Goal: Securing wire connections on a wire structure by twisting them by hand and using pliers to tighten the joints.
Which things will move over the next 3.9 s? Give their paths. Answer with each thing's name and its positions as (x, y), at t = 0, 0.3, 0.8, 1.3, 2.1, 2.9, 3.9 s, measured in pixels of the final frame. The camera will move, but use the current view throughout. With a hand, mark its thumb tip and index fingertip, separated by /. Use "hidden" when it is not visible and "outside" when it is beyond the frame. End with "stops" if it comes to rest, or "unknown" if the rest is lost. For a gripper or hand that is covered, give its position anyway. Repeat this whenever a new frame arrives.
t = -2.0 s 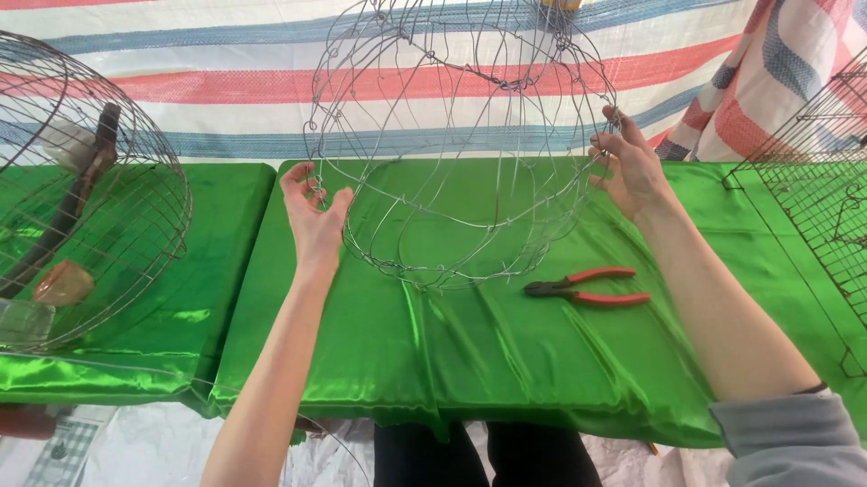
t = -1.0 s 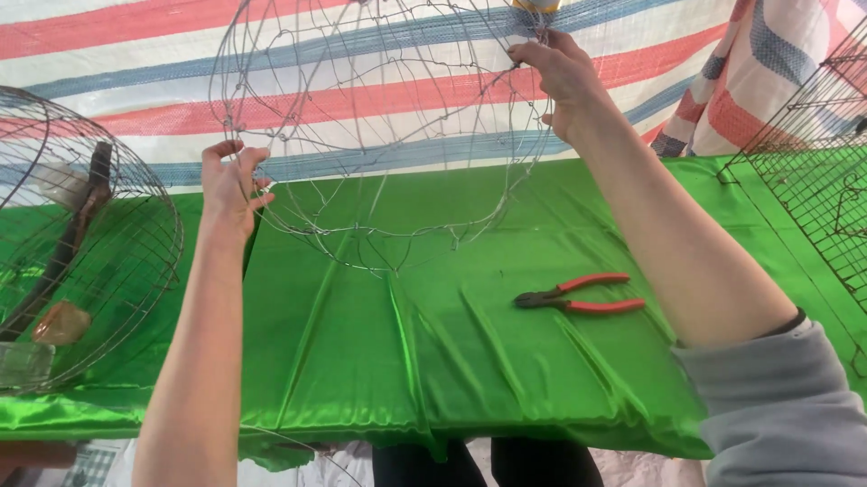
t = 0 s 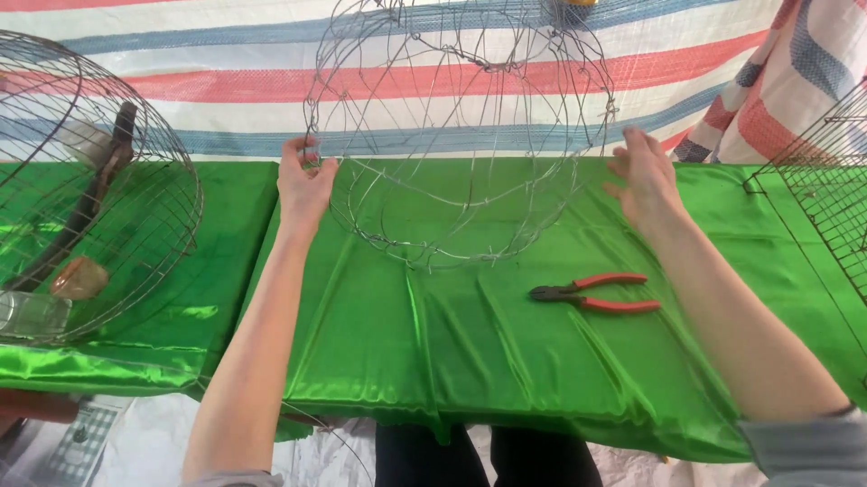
silver wire cage frame: (461, 111) (459, 110) (455, 109) (458, 108) (460, 109) (453, 84) (440, 69)
left hand: (333, 161)/(313, 141) (366, 242)/(355, 237) (418, 278)/(419, 270) (447, 271)/(448, 264) (414, 282)/(413, 266) (411, 275)/(413, 260) (407, 235)/(411, 237)
right hand: (631, 128)/(634, 131) (504, 290)/(494, 278) (458, 266)/(456, 242) (486, 258)/(480, 239) (452, 284)/(444, 261) (434, 249)/(430, 259) (427, 244)/(426, 224)

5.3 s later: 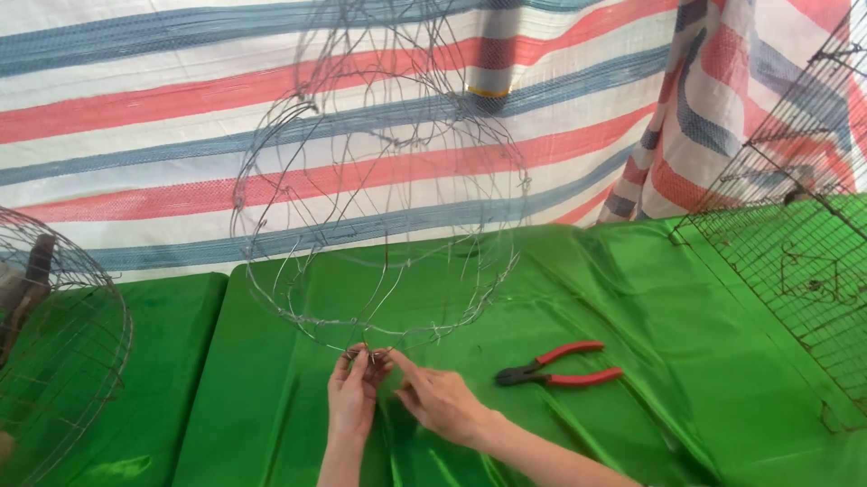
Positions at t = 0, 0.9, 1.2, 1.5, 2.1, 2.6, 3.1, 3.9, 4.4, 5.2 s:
silver wire cage frame: (379, 176) (375, 183) (379, 184) (382, 183) (385, 168) (367, 172) (359, 175) stops
left hand: (368, 359)/(367, 348) (363, 351)/(362, 343) (367, 350)/(365, 341) (367, 350)/(367, 341) (365, 348)/(368, 345) (357, 338)/(361, 330) (360, 337)/(364, 327) (364, 336)/(365, 326) (359, 334)/(362, 325) (355, 334)/(360, 328)
right hand: (400, 396)/(390, 350) (543, 296)/(537, 286) (544, 297)/(537, 289) (545, 296)/(537, 290) (529, 307)/(518, 294) (384, 348)/(374, 331) (371, 344)/(375, 337) (384, 333)/(386, 329) (375, 334)/(373, 327) (377, 336)/(378, 327)

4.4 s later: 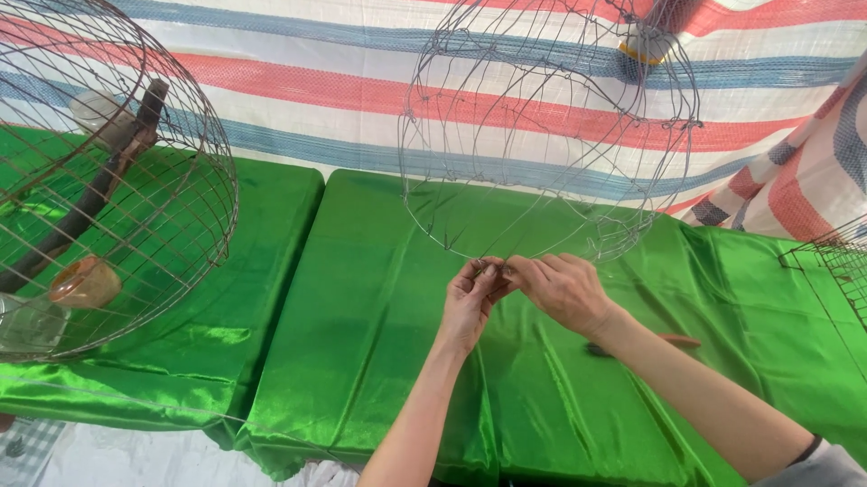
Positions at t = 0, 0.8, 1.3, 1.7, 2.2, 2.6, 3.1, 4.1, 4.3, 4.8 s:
right hand: (515, 273)/(514, 265) (521, 275)/(522, 266) (513, 267)/(529, 269) (516, 266)/(521, 271) (510, 265)/(517, 268) (507, 274)/(513, 260) (515, 261)/(515, 261) (563, 265)/(543, 253) (539, 263)/(526, 252) (646, 356)/(639, 340)

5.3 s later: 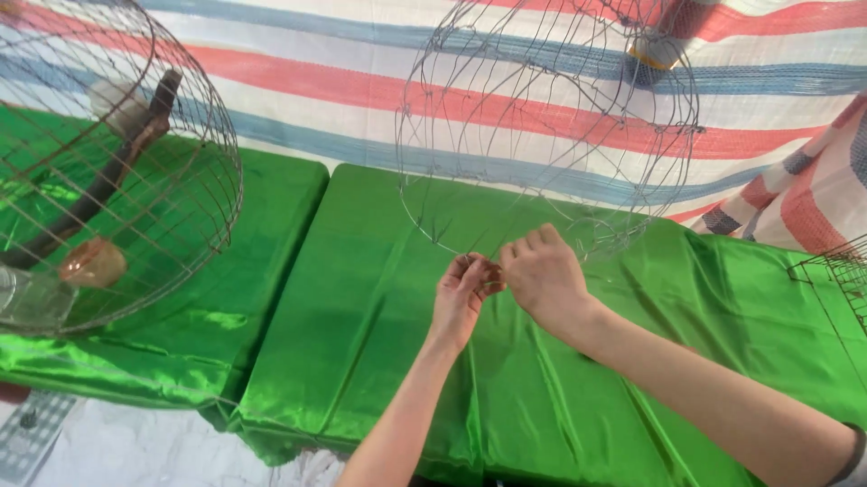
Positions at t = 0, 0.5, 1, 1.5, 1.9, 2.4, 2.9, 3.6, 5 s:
red-handled pliers: (646, 361) (646, 361) (646, 361) (646, 361) (646, 361) (646, 361) (646, 361) (646, 361) (570, 255)
right hand: (519, 264)/(517, 261) (506, 276)/(522, 285) (517, 273)/(527, 287) (515, 268)/(520, 279) (515, 272)/(515, 271) (509, 264)/(512, 271) (498, 271)/(508, 267) (656, 380)/(655, 345) (595, 262)/(576, 206)

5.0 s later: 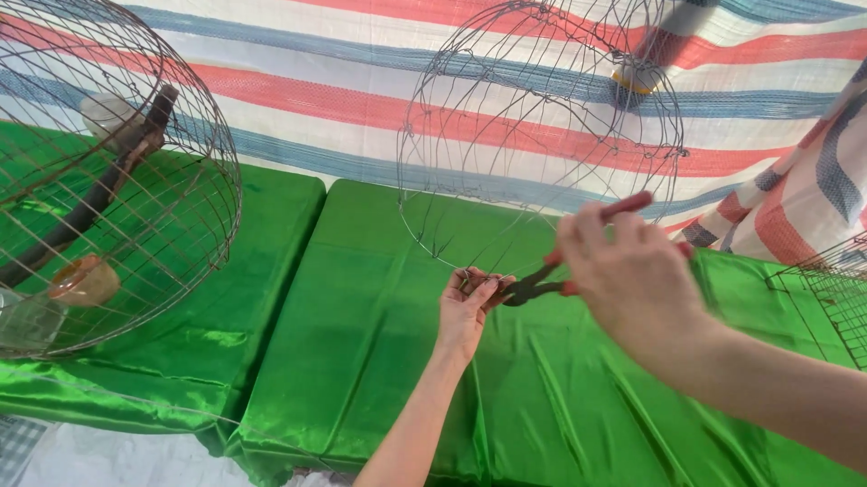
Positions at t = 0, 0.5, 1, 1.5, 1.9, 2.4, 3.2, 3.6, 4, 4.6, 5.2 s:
red-handled pliers: (576, 262) (562, 260) (564, 268) (562, 281) (561, 286) (566, 270) (565, 273) (561, 273) (558, 267) (561, 261) (582, 326)
right hand: (601, 268)/(582, 215) (573, 265)/(587, 229) (582, 273)/(594, 242) (584, 283)/(594, 271) (586, 298)/(592, 298) (579, 280)/(599, 253) (580, 273)/(597, 257) (571, 281)/(591, 274) (579, 276)/(583, 279) (586, 268)/(584, 272) (578, 331)/(577, 331)

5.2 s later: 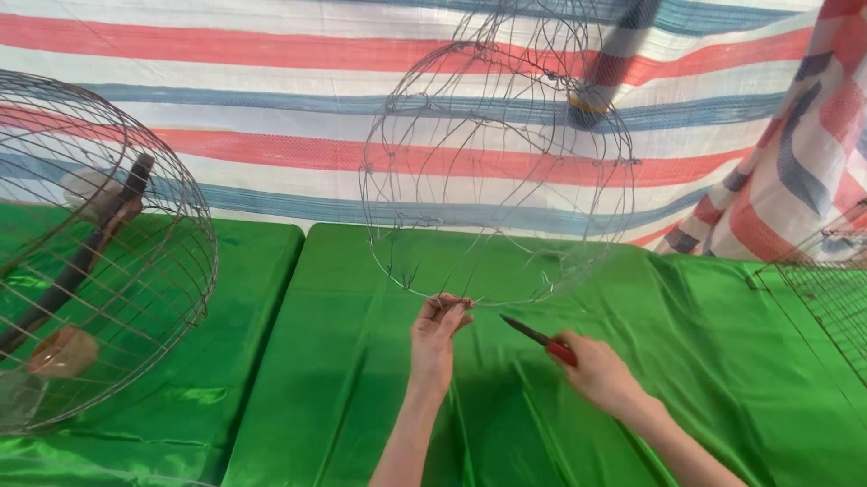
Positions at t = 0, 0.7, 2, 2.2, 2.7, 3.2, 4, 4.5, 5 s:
red-handled pliers: (555, 348) (491, 291) (484, 287) (487, 287) (484, 291) (488, 296) (504, 308) (517, 344) (507, 308)
right hand: (552, 354)/(552, 354) (509, 297)/(472, 275) (480, 288)/(468, 270) (482, 287)/(466, 271) (482, 296)/(469, 275) (484, 309)/(470, 284) (499, 320)/(493, 315) (502, 356)/(521, 371) (513, 330)/(500, 313)

